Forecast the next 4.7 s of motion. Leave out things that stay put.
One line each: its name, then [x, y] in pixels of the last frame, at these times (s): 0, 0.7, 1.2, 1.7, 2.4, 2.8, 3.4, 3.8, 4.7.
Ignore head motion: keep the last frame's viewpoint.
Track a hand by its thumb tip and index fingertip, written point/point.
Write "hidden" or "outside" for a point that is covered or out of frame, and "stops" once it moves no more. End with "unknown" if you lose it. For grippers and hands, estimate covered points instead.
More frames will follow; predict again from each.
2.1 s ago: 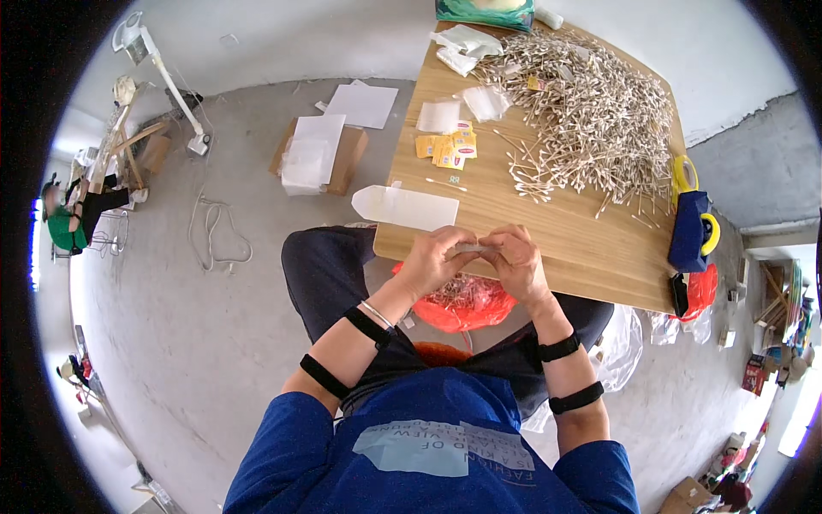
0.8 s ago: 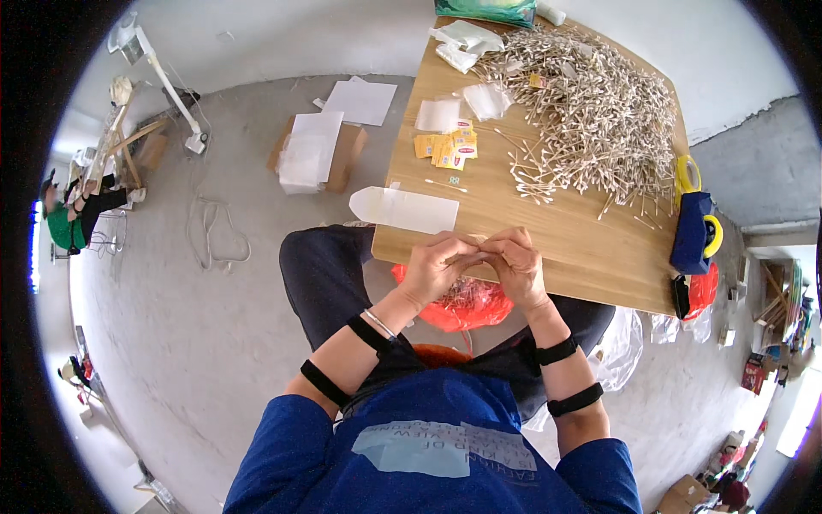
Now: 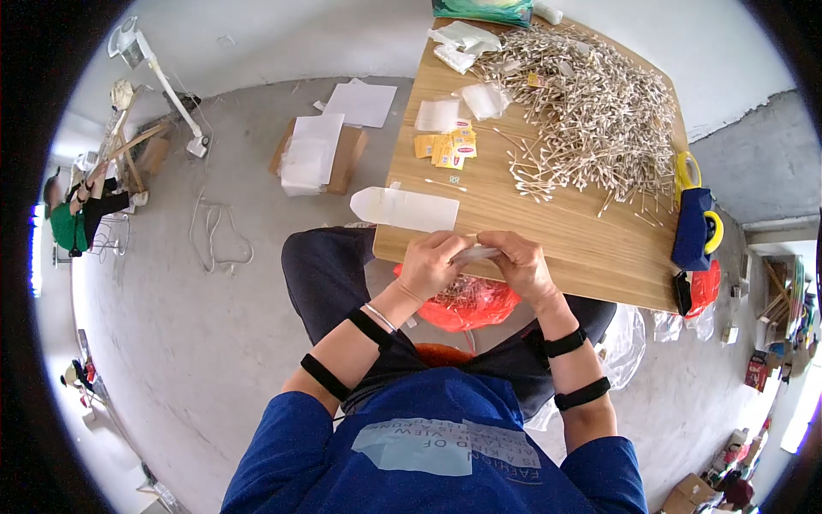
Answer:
small clear zip bag of cotton swabs: [477, 253] [478, 244] [476, 245] [473, 244] [472, 240] [473, 239] [476, 238] [480, 241] [483, 232]
left hand: [466, 257]/[467, 244] [471, 247]/[471, 230] [476, 248]/[475, 233] [479, 249]/[477, 240] [472, 235]/[477, 238] [466, 233]/[475, 235] [470, 241]/[469, 229] stops
right hand: [488, 254]/[484, 238] [487, 249]/[487, 233] [486, 247]/[484, 232] [485, 246]/[487, 239] [485, 239]/[486, 238] [482, 237]/[483, 240] [484, 242]/[487, 233] [495, 247]/[489, 236] [491, 249]/[486, 235]

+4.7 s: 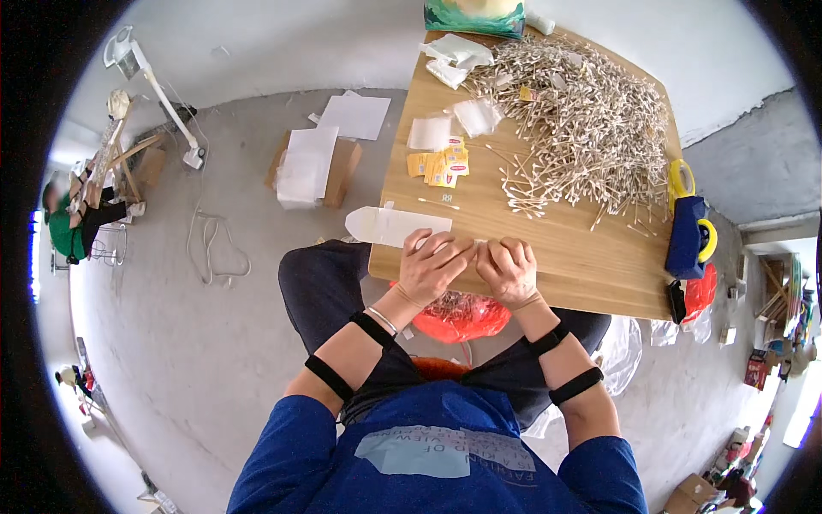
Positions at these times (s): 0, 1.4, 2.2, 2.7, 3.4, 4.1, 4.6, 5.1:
left hand: [462, 261]/[470, 248] [470, 240]/[472, 237] [464, 238]/[463, 228] [461, 239]/[461, 229] [475, 249]/[472, 236] [473, 252]/[473, 239] [468, 260]/[466, 245] [470, 262]/[467, 244]
right hand: [485, 264]/[479, 251] [480, 242]/[481, 241] [476, 241]/[477, 233] [489, 239]/[490, 235] [482, 244]/[483, 234] [479, 255]/[481, 240] [480, 260]/[479, 247] [476, 262]/[480, 241]

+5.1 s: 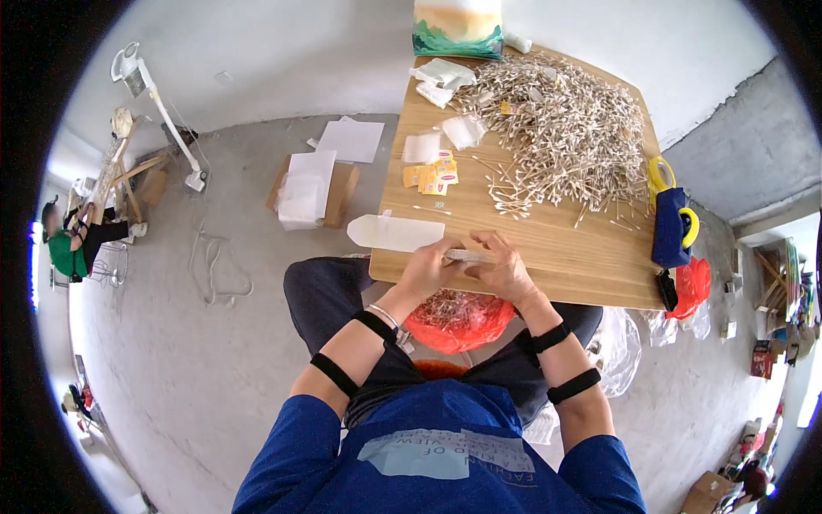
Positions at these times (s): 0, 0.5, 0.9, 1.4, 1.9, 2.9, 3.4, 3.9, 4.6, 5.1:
left hand: [464, 264]/[460, 248] [457, 264]/[461, 243] [451, 259]/[454, 242] [460, 257]/[458, 243] [461, 254]/[456, 240] [459, 253]/[458, 242] [461, 252]/[460, 244] [456, 246]/[458, 243] [453, 245]/[457, 237] [455, 254]/[464, 242]
right hand: [469, 263]/[472, 243] [466, 263]/[468, 245] [470, 255]/[467, 240] [471, 254]/[468, 238] [470, 250]/[469, 240] [467, 250]/[467, 231] [467, 248]/[466, 237] [466, 244]/[466, 245] [472, 246]/[472, 235] [483, 260]/[475, 241]

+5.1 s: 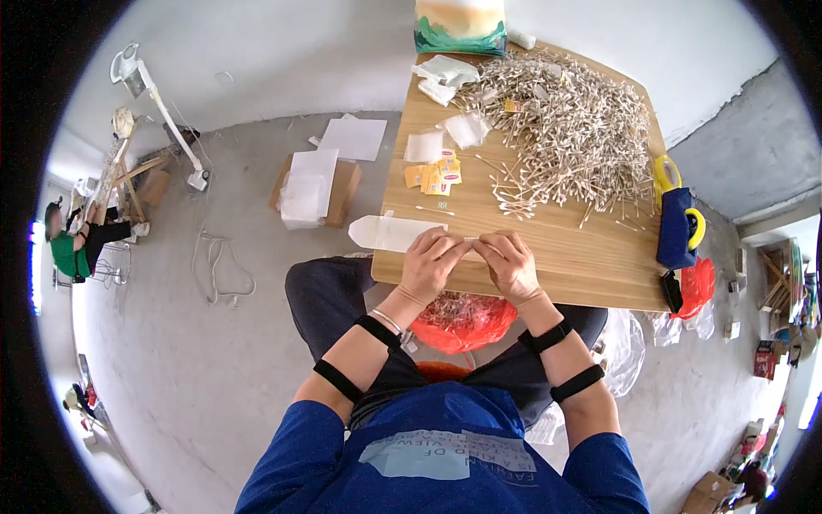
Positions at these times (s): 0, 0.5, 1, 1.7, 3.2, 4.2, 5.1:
small clear zip bag of cotton swabs: [470, 247] [471, 246] [475, 276] [473, 331] [472, 326] [470, 303] [483, 323]
left hand: [457, 256]/[467, 244] [460, 256]/[467, 246] [452, 266]/[454, 230] [483, 358]/[493, 336] [492, 356]/[496, 333] [480, 323]/[479, 303] [487, 334]/[478, 306]
right hand: [486, 261]/[477, 243] [482, 257]/[476, 240] [481, 247]/[473, 251] [470, 290]/[444, 303] [470, 294]/[446, 292] [465, 278]/[446, 280] [484, 344]/[493, 310]

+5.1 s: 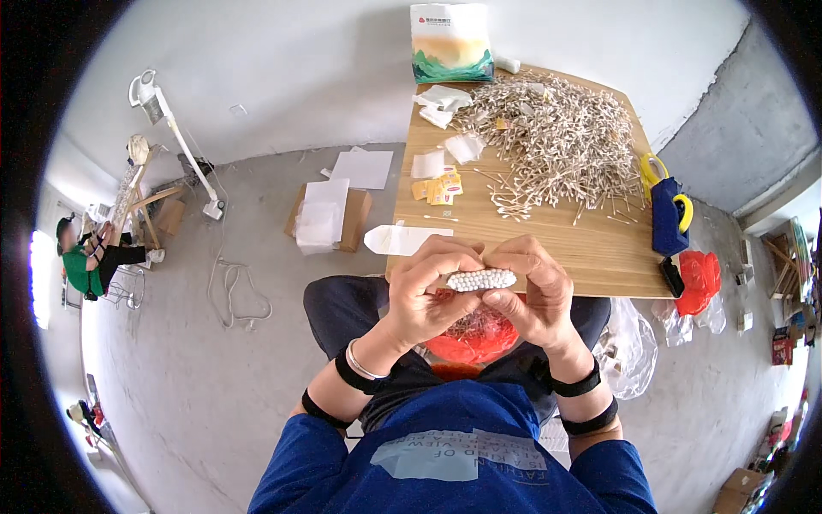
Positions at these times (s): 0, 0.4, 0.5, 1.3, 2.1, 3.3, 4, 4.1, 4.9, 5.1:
small clear zip bag of cotton swabs: [482, 280] [490, 286] [490, 284] [496, 279] [504, 275] [505, 261] [497, 261] [495, 261] [505, 261] [503, 261]
left hand: [486, 292]/[476, 265] [495, 298]/[483, 270] [494, 296]/[483, 269] [495, 295]/[491, 266] [497, 290]/[488, 258] [494, 281]/[486, 253] [504, 284]/[498, 262] [504, 282]/[498, 263] [502, 279]/[504, 265] [510, 285]/[502, 262]
right hand: [484, 299]/[489, 267] [490, 300]/[495, 274] [489, 299]/[495, 271] [490, 298]/[503, 270] [498, 294]/[512, 270] [502, 273]/[511, 250] [510, 231]/[504, 231] [508, 230]/[501, 230] [503, 235]/[492, 236] [500, 238]/[490, 237]

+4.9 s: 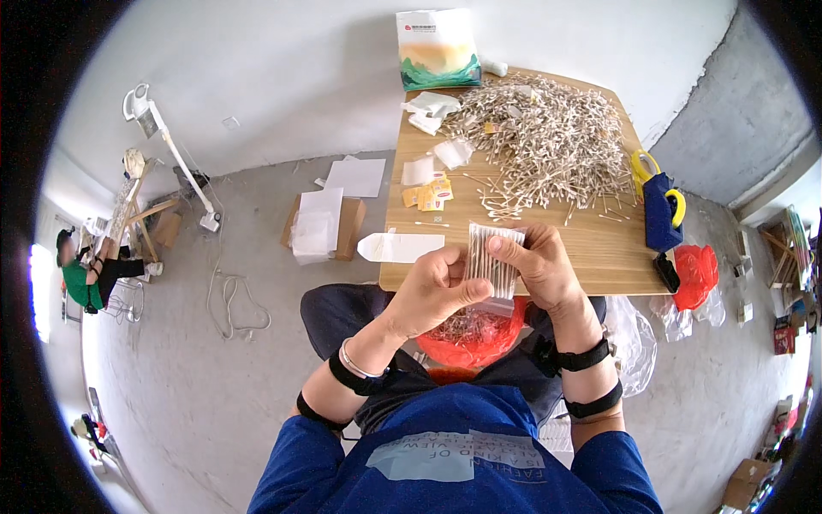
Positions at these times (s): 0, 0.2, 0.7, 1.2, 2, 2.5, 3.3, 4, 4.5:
small clear zip bag of cotton swabs: [493, 265] [492, 264] [487, 263] [482, 248] [462, 258] stops
left hand: [490, 282]/[492, 268] [498, 288]/[491, 265] [498, 293]/[493, 262] [467, 267]/[467, 249] [460, 264]/[460, 245] [464, 270]/[461, 256] [460, 268]/[457, 264] [465, 264]/[457, 260] [463, 260]/[459, 261]
right hand: [489, 238]/[479, 240] [487, 242]/[477, 241] [482, 245]/[474, 241] [476, 252]/[473, 236] [472, 261]/[469, 247] [473, 270]/[471, 257] [472, 266]/[470, 260] [473, 268]/[471, 257] [471, 261]/[475, 259]

